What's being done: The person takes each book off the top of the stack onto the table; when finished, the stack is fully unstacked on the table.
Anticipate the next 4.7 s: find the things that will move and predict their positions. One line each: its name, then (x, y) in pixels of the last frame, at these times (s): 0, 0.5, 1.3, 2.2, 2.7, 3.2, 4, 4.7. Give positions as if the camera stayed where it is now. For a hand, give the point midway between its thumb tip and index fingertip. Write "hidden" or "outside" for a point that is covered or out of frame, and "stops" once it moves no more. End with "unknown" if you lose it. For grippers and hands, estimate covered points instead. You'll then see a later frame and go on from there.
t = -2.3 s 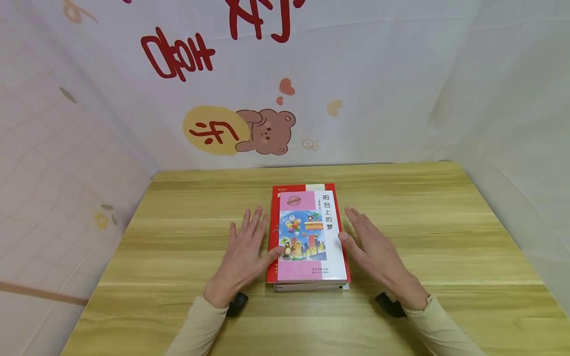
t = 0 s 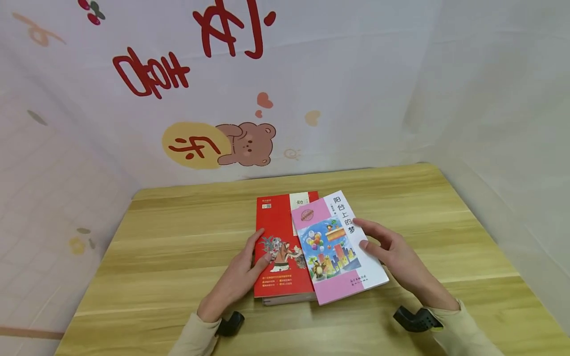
pink book with balloon picture: (338, 245) (362, 228) (406, 199) (417, 193) (414, 198) stops
right hand: (357, 233) (387, 218) (435, 192) (440, 184) (440, 192) (407, 196) (344, 229) (325, 240)

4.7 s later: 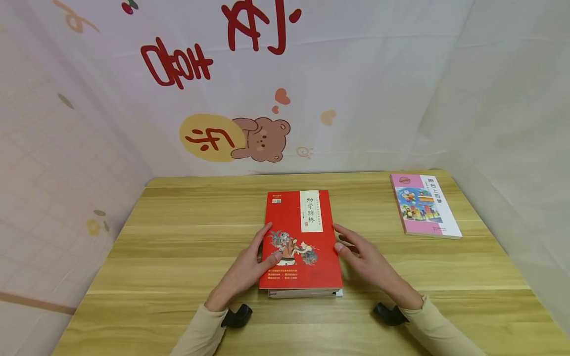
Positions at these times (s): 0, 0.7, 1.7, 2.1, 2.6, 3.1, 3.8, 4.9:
red book: (299, 237) (286, 241) (229, 226) (207, 215) (190, 204) (182, 205) (184, 210) (183, 213)
left hand: (276, 240) (259, 240) (199, 231) (177, 221) (160, 208) (154, 207) (159, 211) (190, 212)
right hand: (334, 238) (324, 243) stops

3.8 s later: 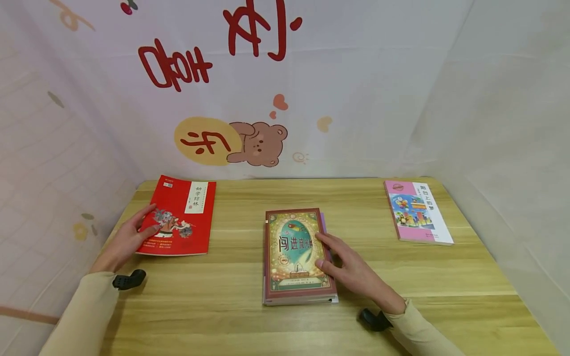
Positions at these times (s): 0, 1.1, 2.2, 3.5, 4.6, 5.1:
brown and gold book with green oval: (297, 251) (297, 251) (297, 251) (295, 252) (286, 254) (275, 263)
left hand: (152, 215) (185, 216) (275, 250) (277, 259) (268, 262) (255, 268)

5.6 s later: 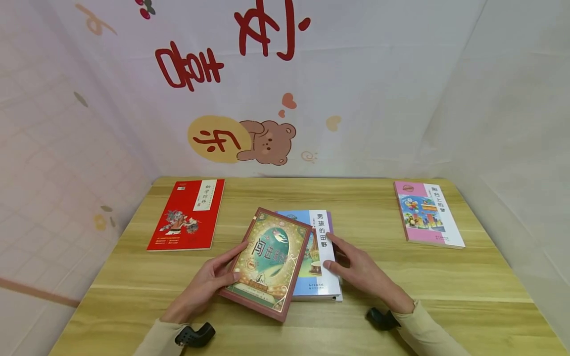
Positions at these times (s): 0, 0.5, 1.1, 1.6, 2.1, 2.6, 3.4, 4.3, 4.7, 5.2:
brown and gold book with green oval: (269, 259) (253, 234) (238, 205) (246, 207) stops
left hand: (243, 260) (226, 240) (214, 212) (225, 210) (229, 214) (237, 212) (270, 250) (278, 255) (281, 261) (279, 263)
right hand: (325, 250) (325, 249) (325, 249) (326, 250) (326, 249) (326, 249) (326, 249) (323, 247) (328, 246) (338, 243)

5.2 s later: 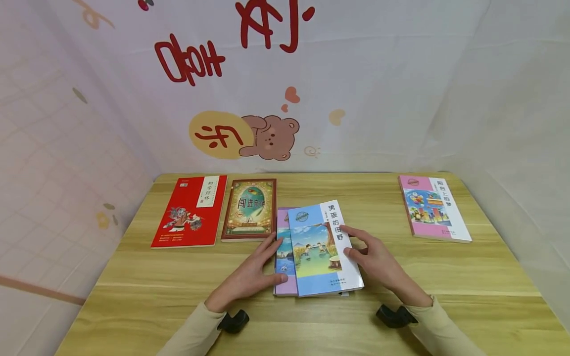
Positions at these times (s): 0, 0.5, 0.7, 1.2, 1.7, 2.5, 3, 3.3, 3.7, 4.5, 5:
blue book with field picture: (323, 246) (344, 230) (352, 224) (364, 210) (368, 202) (376, 200) (374, 205) stops
lilac book with whale picture: (285, 252) (285, 252) (285, 252) (285, 252) (285, 252) (285, 252) (285, 252) (285, 252) (285, 252) (285, 252) (307, 256)
right hand: (343, 239) (367, 226) (375, 220) (388, 204) (392, 197) (398, 193) (399, 196) (395, 200) (378, 212) (346, 240) (337, 242)

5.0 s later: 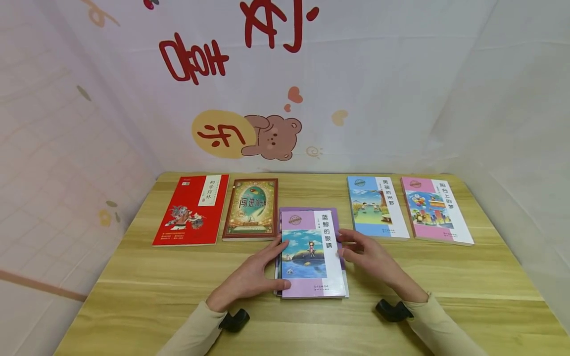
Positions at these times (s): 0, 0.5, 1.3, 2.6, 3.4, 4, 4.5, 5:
lilac book with whale picture: (311, 252) (313, 253) (325, 257) (388, 271) (440, 291) (468, 297) (464, 297) (462, 299)
right hand: (338, 243) (332, 239) (339, 242) (411, 254) (463, 274) (493, 279) (490, 281) (498, 272)

